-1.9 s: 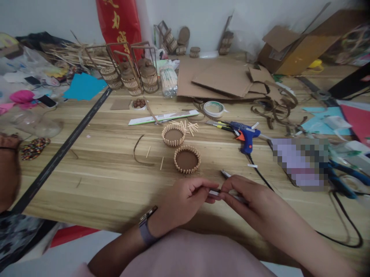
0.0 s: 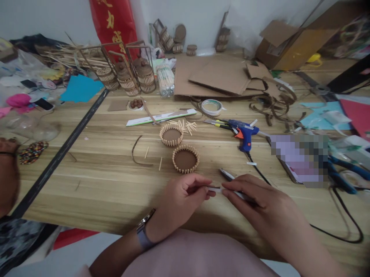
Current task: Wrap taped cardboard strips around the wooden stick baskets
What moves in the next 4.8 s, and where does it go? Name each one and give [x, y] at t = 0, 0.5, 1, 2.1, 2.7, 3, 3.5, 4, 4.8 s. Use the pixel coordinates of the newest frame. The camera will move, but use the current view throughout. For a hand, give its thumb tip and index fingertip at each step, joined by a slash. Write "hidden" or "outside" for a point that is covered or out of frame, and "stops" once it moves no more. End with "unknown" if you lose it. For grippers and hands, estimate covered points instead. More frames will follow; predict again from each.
short cardboard strip: [213, 188] [213, 192] [213, 194] [203, 194] [190, 187] [186, 171] [198, 186] [203, 190] [203, 188]
thin roll of white double-sided tape: [238, 196] [237, 199] [232, 198] [234, 199] [225, 184] [241, 162] [227, 152] stops
black-handled scissors: [231, 178] [231, 178] [231, 178] [231, 178] [231, 178] [231, 178] [231, 178] [231, 178] [257, 203]
left hand: [209, 191]/[212, 185] [211, 193]/[212, 185] [209, 195]/[212, 198] [200, 194]/[204, 198] [194, 185]/[200, 192] [189, 170]/[191, 175] [202, 185]/[197, 186] [204, 190]/[200, 181] [209, 187]/[201, 180]
right hand: [227, 189]/[220, 191] [226, 192]/[220, 199] [223, 192]/[214, 199] [227, 196]/[215, 187] [233, 206]/[225, 213] [244, 178]/[237, 177] [215, 176]/[211, 177] [217, 193]/[213, 202] [240, 201]/[239, 179]

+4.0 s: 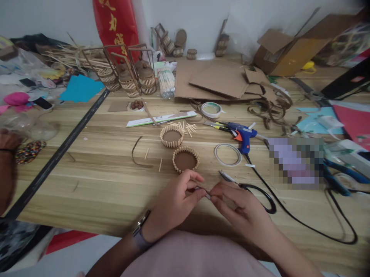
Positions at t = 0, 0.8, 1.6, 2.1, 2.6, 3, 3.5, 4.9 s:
short cardboard strip: [203, 192] [203, 189] [204, 185] [202, 183] [202, 183] [201, 183] [202, 184] [204, 185]
black-handled scissors: [245, 189] [256, 204] [222, 195] [224, 204] [227, 207] [226, 207] [228, 209] [244, 189]
left hand: [205, 191]/[200, 182] [209, 189]/[202, 181] [212, 185]/[206, 190] [209, 181]/[205, 189] [210, 183]/[206, 190] [210, 184]/[207, 189] [211, 184]/[207, 190] [209, 186]/[209, 194]
right hand: [217, 194]/[214, 204] [239, 202]/[239, 181] [212, 198]/[213, 175] [215, 221]/[210, 195] [220, 225]/[210, 200] [218, 224]/[210, 201] [213, 219]/[210, 203] [247, 194]/[239, 180]

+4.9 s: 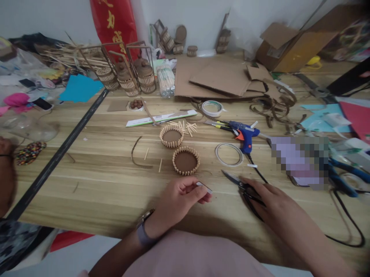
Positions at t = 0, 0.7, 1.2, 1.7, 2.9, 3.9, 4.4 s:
left hand: [209, 188]/[210, 196] [206, 188]/[207, 200] [200, 186]/[205, 194] [204, 193]/[201, 193] [197, 189]/[199, 196] [197, 192]/[199, 201] [196, 193]/[198, 200]
right hand: [249, 195]/[241, 180] [213, 190]/[212, 196] [208, 188]/[212, 199] [205, 188]/[211, 200] [208, 187]/[204, 192] [209, 189]/[204, 193] [207, 189]/[203, 195]

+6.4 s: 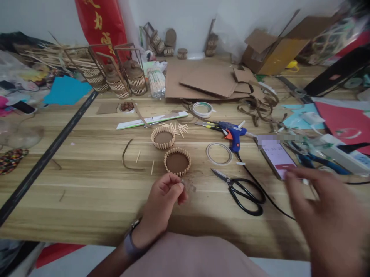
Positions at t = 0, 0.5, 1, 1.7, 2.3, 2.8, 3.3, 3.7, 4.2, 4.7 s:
short cardboard strip: [184, 183] [187, 187] [194, 186] [196, 185] [194, 181] [193, 180] [195, 178] [195, 177] [195, 175] hidden
round wooden stick basket: [177, 162] [177, 162] [179, 161] [184, 166] [185, 165] [185, 165] [185, 166] [184, 166] [184, 166] [187, 170]
left hand: [184, 185]/[180, 188] [181, 186]/[178, 193] [181, 180]/[181, 175] [186, 179]/[183, 180] [185, 178]/[183, 182] [186, 177]/[182, 182] [188, 180]/[185, 180] [186, 180]/[185, 181] [188, 179]/[186, 183] [186, 186]/[185, 188]
right hand: [268, 179]/[264, 174] [198, 186]/[194, 188] [198, 185]/[198, 188] [200, 183]/[201, 187] [196, 180]/[199, 182] [195, 180]/[198, 180] [199, 177]/[198, 178] [200, 175]/[198, 177] [200, 172]/[197, 172] [203, 176]/[199, 160]

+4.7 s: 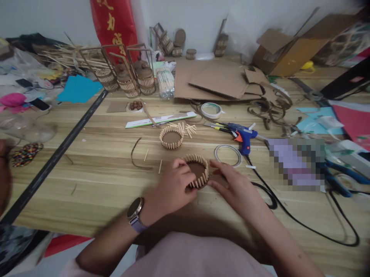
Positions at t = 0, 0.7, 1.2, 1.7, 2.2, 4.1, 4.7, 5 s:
round wooden stick basket: [195, 171] [197, 173] [197, 174] [197, 174] [203, 172] [187, 141] stops
long cardboard strip: hidden hidden hidden hidden hidden [199, 114] [197, 122] [218, 177]
left hand: [194, 187]/[193, 189] [197, 189]/[194, 186] [195, 189]/[194, 188] [195, 188]/[193, 186] [196, 179]/[198, 180] [268, 245]/[259, 235] [229, 169]/[235, 155] [211, 177]/[206, 180]
right hand: [211, 177]/[208, 161] [201, 183]/[201, 183] [203, 184]/[202, 185] [205, 185]/[201, 186] [212, 186]/[208, 188] [198, 129]/[198, 132] [218, 126]/[216, 132] [238, 175]/[237, 182]

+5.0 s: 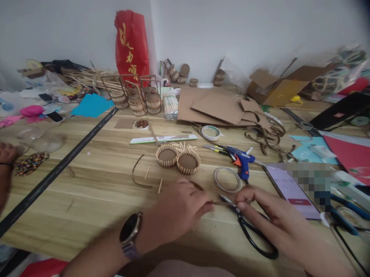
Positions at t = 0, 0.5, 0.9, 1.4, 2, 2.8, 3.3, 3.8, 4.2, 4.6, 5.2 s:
thin roll of white double-sided tape: [227, 179] [227, 179] [227, 179] [227, 179] [227, 179] [207, 206] [206, 205] [211, 206] [256, 245] [210, 236] [213, 240]
long cardboard strip: [217, 202] [210, 217] [213, 221] [215, 222] [213, 220] [200, 219] [196, 218] [196, 216] [209, 219] [200, 220] [198, 217]
left hand: [210, 202]/[206, 205] [171, 204]/[171, 210] [171, 209]/[171, 212] [174, 221]/[178, 221] [175, 223]/[185, 217] [186, 219]/[188, 219] [188, 219]/[190, 222] [186, 222]/[189, 225] [184, 232]/[186, 230] [180, 233]/[181, 234] [170, 211]/[172, 218]
right hand: [236, 202]/[236, 209] [249, 225]/[252, 234] [254, 230]/[266, 244] [262, 230]/[273, 246] [257, 199]/[256, 204] [208, 219]/[206, 224] [203, 217]/[204, 227] [210, 213]/[201, 214] [235, 216]/[237, 221] [196, 211]/[201, 216] [196, 213]/[202, 216]

